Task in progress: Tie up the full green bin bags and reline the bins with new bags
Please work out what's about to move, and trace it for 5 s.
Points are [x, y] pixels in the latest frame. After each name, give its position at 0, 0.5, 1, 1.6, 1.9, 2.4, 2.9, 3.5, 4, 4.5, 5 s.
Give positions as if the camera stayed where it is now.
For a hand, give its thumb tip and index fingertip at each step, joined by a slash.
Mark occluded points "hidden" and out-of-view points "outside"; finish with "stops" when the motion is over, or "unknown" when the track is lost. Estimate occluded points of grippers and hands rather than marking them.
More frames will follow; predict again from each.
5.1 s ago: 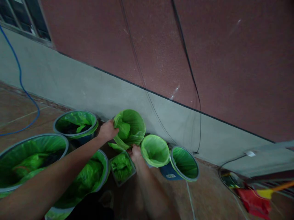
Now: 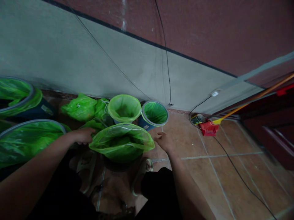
filled green drawstring bag: [122, 143] [122, 143] [123, 145] [123, 144] [123, 144] [123, 145] [123, 145] [127, 140] [123, 145] [124, 147] [124, 147]
left hand: [91, 143]/[95, 139] [120, 128]/[119, 123] [123, 130]/[125, 125] [122, 124]/[123, 123] [121, 124]/[124, 124] [124, 127]/[126, 128] [125, 129]/[127, 130] [127, 116]/[131, 114] [135, 127]/[136, 132] [137, 135]/[133, 141] [136, 134]/[134, 142]
right hand: [155, 139]/[157, 134] [130, 153]/[127, 146] [132, 148]/[130, 148] [132, 140]/[128, 139] [132, 139]/[127, 136] [130, 137]/[128, 130] [131, 137]/[127, 135] [143, 120]/[138, 123] [135, 123]/[133, 130] [141, 122]/[140, 120] [139, 125]/[138, 126]

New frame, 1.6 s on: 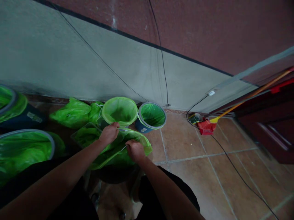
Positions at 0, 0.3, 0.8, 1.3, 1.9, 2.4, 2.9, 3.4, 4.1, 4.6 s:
filled green drawstring bag: [119, 152] [120, 151] [119, 153] [119, 153] [121, 153] [118, 156] [119, 158] stops
left hand: [117, 129]/[118, 128] [117, 130]/[119, 129] [120, 133]/[122, 134] [121, 135]/[124, 136] [120, 127]/[124, 124] [131, 134]/[132, 139] [133, 143]/[130, 149] [132, 142]/[131, 150] [126, 143]/[130, 147] [130, 143]/[128, 144]
right hand: [129, 146]/[125, 146] [128, 145]/[124, 143] [127, 144]/[124, 136] [127, 144]/[123, 141] [139, 128]/[134, 130] [131, 131]/[129, 138] [137, 129]/[136, 126] [135, 130]/[134, 132] [133, 140]/[128, 142] [129, 144]/[127, 145]

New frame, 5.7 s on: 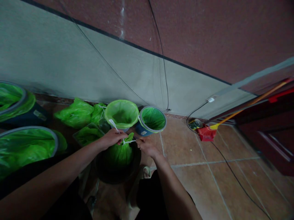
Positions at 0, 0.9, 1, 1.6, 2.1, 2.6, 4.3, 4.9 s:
filled green drawstring bag: [121, 152] [121, 156] [120, 156] [120, 155] [120, 156] [120, 157] [71, 120] [70, 101]
left hand: [129, 136]/[126, 141] [133, 139]/[131, 143] [132, 138]/[131, 142] [129, 136]/[127, 140] [127, 138]/[128, 136] [127, 144]/[126, 147] [50, 114]/[44, 99] [65, 110]/[59, 102]
right hand: [136, 140]/[138, 147] [130, 135]/[129, 137] [127, 141]/[127, 137] [128, 144]/[124, 141] [125, 145]/[126, 145] [129, 141]/[129, 143] [50, 76]/[60, 79] [82, 106]/[87, 101]

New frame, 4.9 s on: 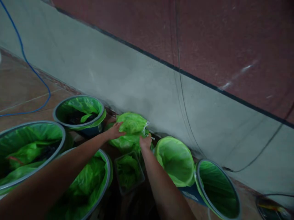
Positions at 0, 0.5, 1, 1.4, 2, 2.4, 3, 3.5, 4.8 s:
empty green bin bag: [129, 170] [129, 170] [127, 169] [138, 157] [202, 163] outside outside hidden hidden
left hand: [124, 133]/[122, 123] [128, 136]/[130, 126] [129, 142]/[130, 135] unknown
right hand: [140, 135]/[144, 129] [136, 134]/[137, 129] [129, 158]/[128, 158] [148, 150]/[149, 150] [267, 164]/[272, 162] unknown

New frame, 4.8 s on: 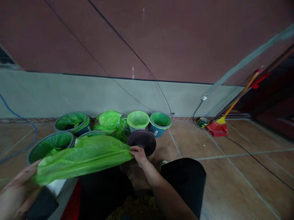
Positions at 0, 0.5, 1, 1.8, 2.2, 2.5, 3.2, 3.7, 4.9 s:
empty green bin bag: [85, 156] [91, 162] [99, 158] [102, 162] [107, 158] [111, 155] [132, 148] [139, 147] [145, 158]
right hand: [129, 152]/[129, 150] [136, 151]/[138, 151] [124, 159]/[125, 160] [123, 162]/[126, 162] [139, 144]/[140, 142] [130, 133]/[129, 133] [156, 119]/[158, 122] [168, 118]/[169, 121] [136, 129]/[133, 126]

